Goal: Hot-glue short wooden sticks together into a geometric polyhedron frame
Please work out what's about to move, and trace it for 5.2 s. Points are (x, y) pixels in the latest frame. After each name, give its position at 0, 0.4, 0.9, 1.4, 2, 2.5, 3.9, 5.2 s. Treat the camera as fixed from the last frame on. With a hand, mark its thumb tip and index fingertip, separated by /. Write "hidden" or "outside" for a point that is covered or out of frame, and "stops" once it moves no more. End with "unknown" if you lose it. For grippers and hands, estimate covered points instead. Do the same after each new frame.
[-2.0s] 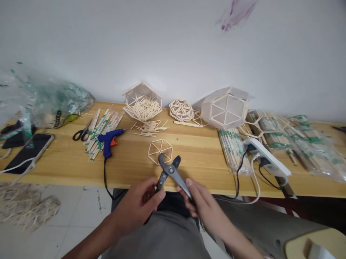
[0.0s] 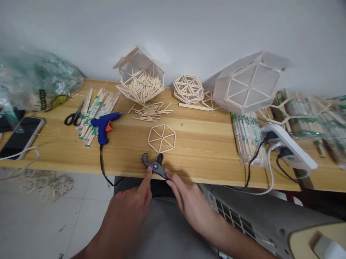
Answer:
gray cutting pliers: (156, 168) (153, 169) (155, 169) (154, 168) (152, 167) (154, 170) (210, 135) (214, 134)
left hand: (143, 192)/(149, 171) (139, 192)/(146, 172) (139, 197)/(147, 173) (138, 195)/(145, 172) (136, 192)/(143, 170) (142, 195)/(147, 173) (165, 154)/(165, 153) (157, 131)/(157, 130)
right hand: (171, 184)/(162, 173) (166, 187)/(160, 174) (170, 184)/(162, 175) (167, 185)/(159, 173) (165, 185)/(156, 172) (166, 190)/(160, 176) (222, 143)/(222, 134) (171, 153)/(167, 144)

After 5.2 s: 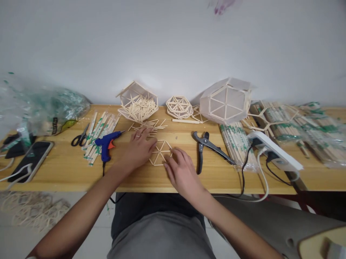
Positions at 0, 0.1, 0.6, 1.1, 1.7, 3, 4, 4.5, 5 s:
gray cutting pliers: (205, 145) (205, 145) (205, 144) (199, 138) (200, 134) stops
hexagonal wooden stick frame: (160, 153) (160, 153) (160, 153) (160, 152) (161, 174) (155, 149) (158, 138) (171, 127) (169, 128)
blue hot glue gun: (106, 142) (106, 142) (106, 142) (106, 142) (106, 142) (105, 141) (128, 131) (142, 124) (149, 134)
left hand: (155, 146)/(155, 145) (154, 148)/(154, 148) (166, 164)/(170, 153) (164, 171)/(157, 162) (157, 198)/(162, 200) (107, 150)/(97, 154) unknown
right hand: (169, 165)/(165, 157) (167, 162)/(166, 152) (195, 154)/(196, 140) (200, 150)/(191, 142) (176, 146)/(168, 144) (155, 152)/(157, 148) (161, 136)/(159, 137) (175, 123)/(174, 123) (172, 125)/(172, 126)

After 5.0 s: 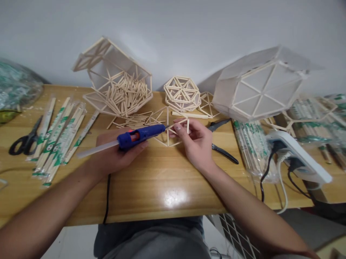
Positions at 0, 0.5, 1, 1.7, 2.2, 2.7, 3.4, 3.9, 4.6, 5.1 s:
hexagonal wooden stick frame: (168, 127) (171, 125) (169, 126) (170, 127) (169, 127) (168, 126) (178, 125) stops
blue hot glue gun: (137, 137) (135, 132) (132, 126) (131, 125) (132, 125) (131, 125) (121, 120) (126, 127) stops
right hand: (174, 125)/(174, 123) (177, 122)/(176, 121) (177, 122)/(175, 121) (177, 121)/(176, 122) (177, 122)/(175, 122) (176, 123)/(174, 123) (190, 113)/(183, 119) (169, 130)/(181, 118) (169, 130)/(181, 120) (169, 132)/(180, 123)

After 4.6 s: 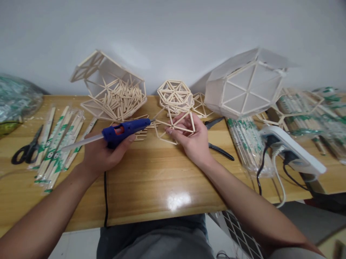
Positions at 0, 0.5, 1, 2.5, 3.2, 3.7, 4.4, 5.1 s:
blue hot glue gun: (123, 132) (122, 132) (110, 124) (115, 124) stops
left hand: (132, 138)/(125, 138) (131, 138)/(126, 138) (123, 131)/(119, 138) (124, 130)/(120, 142) stops
right hand: (164, 131)/(174, 121) (163, 133)/(174, 124) (166, 130)/(176, 120) (169, 128)/(176, 116) stops

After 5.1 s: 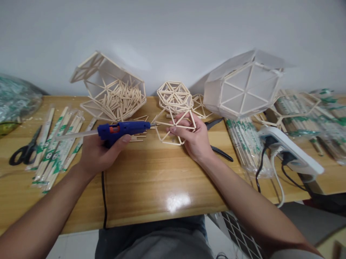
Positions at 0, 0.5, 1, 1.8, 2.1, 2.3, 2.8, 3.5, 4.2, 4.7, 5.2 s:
blue hot glue gun: (113, 125) (112, 125) (112, 122) (106, 119) (108, 121) (110, 123) stops
right hand: (168, 130)/(176, 119) (169, 129)/(175, 118) (170, 130)/(174, 118) (167, 134)/(173, 122) (170, 127)/(176, 118) (173, 123)/(176, 115) stops

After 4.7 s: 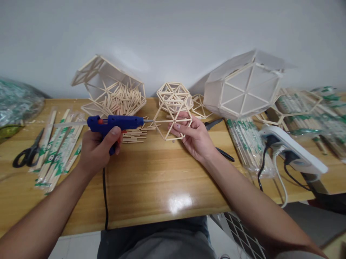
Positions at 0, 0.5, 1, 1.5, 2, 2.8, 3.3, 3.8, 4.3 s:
blue hot glue gun: (112, 124) (112, 125) (113, 125) (120, 132) (105, 120) (113, 125) stops
left hand: (120, 131)/(120, 142) (120, 130)/(120, 142) (122, 131)/(121, 143) (126, 141)/(122, 147) (112, 127)/(118, 131) (119, 134)/(121, 142) (119, 133)/(119, 143) stops

